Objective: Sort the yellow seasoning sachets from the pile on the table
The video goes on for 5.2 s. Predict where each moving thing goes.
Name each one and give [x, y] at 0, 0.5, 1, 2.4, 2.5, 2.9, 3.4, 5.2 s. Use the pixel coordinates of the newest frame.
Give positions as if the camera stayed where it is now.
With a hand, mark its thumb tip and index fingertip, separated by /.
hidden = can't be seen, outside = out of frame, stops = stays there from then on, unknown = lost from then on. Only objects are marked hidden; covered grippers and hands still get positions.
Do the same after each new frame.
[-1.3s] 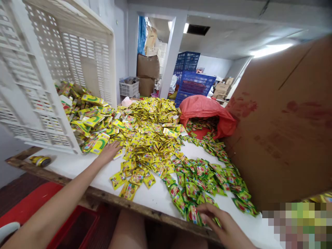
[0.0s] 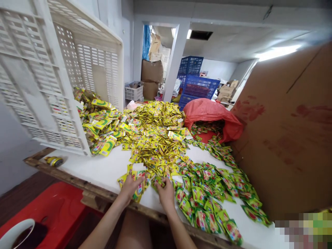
small yellow seasoning carton: [139, 183] [160, 194] [171, 203] [172, 199] [172, 201] [172, 200] [171, 199] hidden
small yellow seasoning carton: [107, 146] [107, 146] [107, 146] [107, 146] [107, 146] [107, 146] [107, 146] [117, 152]
green seasoning sachet: [160, 183] [167, 180] [170, 181] hidden hidden hidden hidden hidden
left hand: [145, 176]/[144, 172] [169, 196]/[168, 188] [181, 202]/[179, 192] [172, 197]/[168, 182] [171, 196]/[170, 190] [171, 193]/[173, 187] [172, 188]/[173, 189] [122, 160]/[118, 155]
right hand: [158, 182]/[161, 182] [172, 178]/[166, 174] [173, 184]/[166, 175] [178, 195]/[179, 191] [178, 195]/[176, 192] [178, 194]/[174, 188] [177, 190]/[174, 190] [171, 200]/[167, 199]

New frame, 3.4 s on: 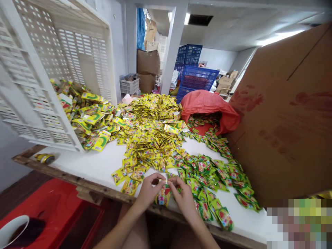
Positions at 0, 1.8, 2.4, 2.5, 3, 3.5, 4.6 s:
small yellow seasoning carton: [101, 141] [110, 148] [124, 185] [121, 190] [123, 183] [130, 182] [151, 182]
green seasoning sachet: hidden [171, 178] [173, 180] [174, 180] [141, 175] [146, 173] [181, 170]
green seasoning sachet: hidden hidden hidden [174, 188] [171, 180] stops
left hand: [165, 182]/[166, 182] [114, 156]/[110, 151] [132, 183]/[135, 180] [126, 178]/[131, 174] [126, 174]/[128, 168] [136, 174]/[137, 173] [158, 179]/[157, 170]
right hand: [170, 184]/[167, 183] [163, 193]/[160, 192] [166, 181]/[164, 175] [175, 185]/[176, 176] [145, 170]/[150, 173] [143, 172]/[146, 168] [176, 169]/[174, 163]

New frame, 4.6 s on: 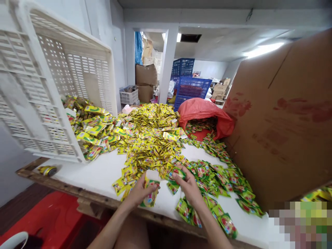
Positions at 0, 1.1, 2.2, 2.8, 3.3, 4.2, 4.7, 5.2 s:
small yellow seasoning carton: [151, 189] [163, 195] [163, 195] [162, 198] [159, 197] [159, 199] stops
green seasoning sachet: [177, 174] [163, 178] [164, 182] hidden hidden hidden hidden hidden
left hand: [158, 185]/[157, 176] [168, 195]/[165, 176] [165, 195]/[166, 179] [167, 195]/[167, 183] [163, 192]/[164, 184] [160, 189]/[162, 188] [159, 187]/[161, 187] [158, 192]/[158, 185]
right hand: [173, 174]/[172, 168] [169, 179]/[166, 179] [168, 179]/[165, 181] [163, 185]/[165, 194] [160, 192]/[161, 192] [164, 192]/[162, 189] [165, 187]/[163, 190] [162, 190]/[159, 189]

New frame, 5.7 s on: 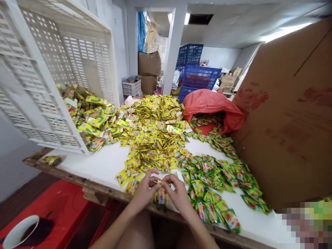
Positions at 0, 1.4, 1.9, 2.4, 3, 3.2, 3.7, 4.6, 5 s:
small yellow seasoning carton: hidden hidden hidden hidden [126, 141] [131, 148] [129, 163] [171, 196] [173, 192]
yellow seasoning sachet: [132, 187] [132, 187] [132, 187] [132, 187] [132, 187] [138, 185] [136, 184] [180, 181] [203, 179]
left hand: [162, 184]/[160, 176] [119, 141]/[112, 134] unknown

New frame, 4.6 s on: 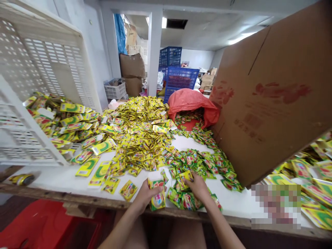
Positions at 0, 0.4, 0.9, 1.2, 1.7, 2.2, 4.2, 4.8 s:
small yellow seasoning carton: [100, 173] [100, 173] [100, 173] [100, 173] [100, 173] [100, 173] [95, 175] [108, 175]
yellow seasoning sachet: [165, 178] [185, 172] [163, 174] [161, 173] [158, 180] hidden hidden hidden
left hand: [164, 187]/[161, 178] [167, 185]/[167, 178] [168, 189]/[168, 178] [167, 190]/[168, 181] [166, 188]/[167, 183] [162, 188]/[163, 178] [99, 172]/[108, 161] [99, 177]/[112, 169]

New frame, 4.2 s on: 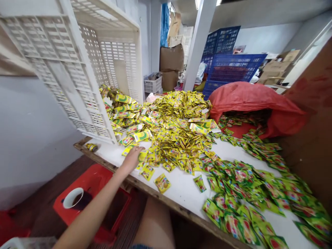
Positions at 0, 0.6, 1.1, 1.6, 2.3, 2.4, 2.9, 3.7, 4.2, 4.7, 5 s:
small yellow seasoning carton: [139, 159] [147, 162] [158, 158] [202, 200] [205, 201] [204, 200] [201, 203] [198, 201] [200, 200] [203, 201] [203, 202]
yellow seasoning sachet: [162, 183] [161, 182] [231, 201] [216, 215] [219, 214] [220, 211] [215, 187] [199, 186] [198, 187] hidden hidden
left hand: [140, 157]/[148, 149] [139, 161]/[150, 157] [163, 164]/[162, 162] [217, 209]/[216, 211] [218, 206]/[217, 206] [218, 204]/[218, 204] [217, 212]/[218, 200] [208, 202]/[208, 191] [206, 201]/[203, 190] [208, 201]/[208, 193] [208, 202]/[208, 196]

